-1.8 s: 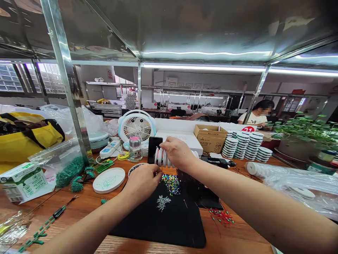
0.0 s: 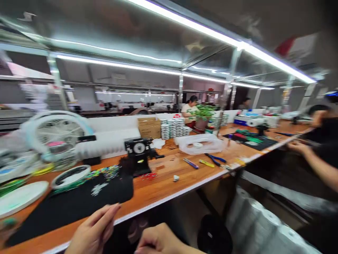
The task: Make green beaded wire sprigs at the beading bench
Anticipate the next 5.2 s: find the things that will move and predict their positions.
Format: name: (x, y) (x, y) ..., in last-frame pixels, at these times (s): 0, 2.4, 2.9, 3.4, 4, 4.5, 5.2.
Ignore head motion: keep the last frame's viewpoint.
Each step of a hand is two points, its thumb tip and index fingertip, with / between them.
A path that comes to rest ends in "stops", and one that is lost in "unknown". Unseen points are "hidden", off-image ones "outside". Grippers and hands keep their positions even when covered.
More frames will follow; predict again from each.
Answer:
green bead cluster: (9, 224) hidden hidden (115, 235) (116, 244) (116, 247) (103, 245)

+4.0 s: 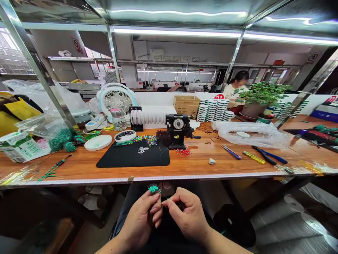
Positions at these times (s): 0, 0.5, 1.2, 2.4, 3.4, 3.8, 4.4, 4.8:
green bead cluster: (154, 189) (154, 190) (145, 185) (150, 191) (141, 185) (144, 194) (113, 211) (105, 167)
thin wire strand: (162, 201) (162, 200) hidden (168, 192) (164, 196) (167, 193) hidden hidden
left hand: (160, 193)/(156, 202) (160, 193)/(158, 200) (151, 185)/(149, 193) (157, 192)/(157, 201) (150, 186)/(149, 192) (162, 188)/(163, 197) (139, 198)/(137, 208) (126, 159)/(127, 165)
right hand: (169, 201)/(167, 208) (169, 195)/(169, 205) (175, 191)/(178, 201) (178, 182)/(178, 190) (171, 198)/(174, 208) (163, 210)/(168, 219) (188, 218)/(184, 207) (156, 209)/(160, 212)

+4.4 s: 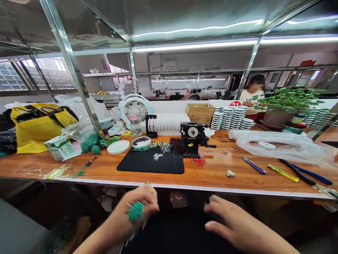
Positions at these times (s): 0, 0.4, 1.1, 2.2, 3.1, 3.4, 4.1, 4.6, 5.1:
green bead cluster: (136, 212) (128, 170) (140, 150) (157, 210) (156, 211) (159, 212) (162, 202) (168, 200) (162, 196)
left hand: (159, 203)/(156, 212) (146, 164)/(146, 169) (142, 149)/(141, 147) (175, 203)/(175, 214) (177, 206)/(175, 214) (178, 207)/(177, 218) (177, 203)/(176, 210) (176, 205)/(175, 212) (171, 200)/(170, 208)
right hand: (207, 232)/(202, 219) (175, 217)/(178, 221) (179, 222)/(183, 226) (183, 208)/(183, 216) (183, 208)/(183, 215) (178, 203)/(177, 215) (180, 203)/(181, 211) (178, 201)/(180, 212) (178, 212)/(179, 219)

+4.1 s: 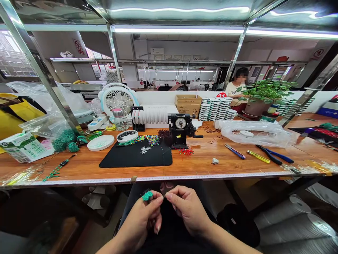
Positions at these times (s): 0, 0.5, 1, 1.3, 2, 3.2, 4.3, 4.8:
green bead cluster: (147, 196) (154, 193) (148, 190) (150, 192) stops
thin wire strand: (164, 196) (162, 197) (159, 204) (161, 197) (161, 196) (160, 204) (161, 199) (156, 214)
left hand: (163, 196)/(163, 202) (162, 198)/(162, 204) (157, 193)/(156, 201) (159, 195)/(158, 201) (158, 194)/(158, 199) (157, 199)/(151, 209) (157, 196)/(151, 205) (154, 192)/(150, 200)
right hand: (166, 195)/(168, 202) (164, 194)/(166, 203) (164, 204)/(165, 210) (163, 198)/(164, 208) (163, 200)/(165, 209) (165, 217)/(165, 218) (165, 200)/(168, 207) (161, 224)/(163, 229)

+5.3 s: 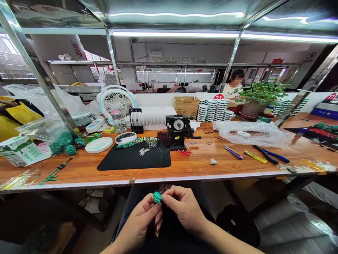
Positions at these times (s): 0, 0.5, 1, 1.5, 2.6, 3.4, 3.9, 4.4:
green bead cluster: (157, 197) (156, 196) (150, 191) (148, 196) (148, 201) (130, 195) (127, 191) (123, 187)
thin wire strand: (162, 198) (160, 196) (160, 198) (157, 205) (159, 203) hidden hidden hidden
small green beaded sprig: hidden hidden hidden hidden hidden hidden (200, 165) (197, 175)
left hand: (162, 202)/(162, 206) (161, 199)/(161, 204) (156, 197)/(154, 202) (153, 197)/(154, 203) (151, 202)/(151, 208) (142, 193)/(140, 190) unknown
right hand: (162, 195)/(160, 200) (162, 195)/(162, 201) (167, 199)/(163, 206) (164, 209)/(159, 215) (163, 202)/(162, 210) (190, 181)/(193, 189) (167, 206)/(164, 188) (168, 212)/(171, 217)

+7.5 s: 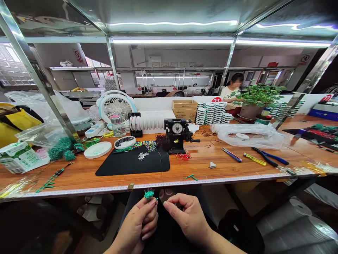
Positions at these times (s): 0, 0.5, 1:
right hand: (166, 203)/(166, 210) (168, 206)/(165, 207) (166, 202)/(162, 204)

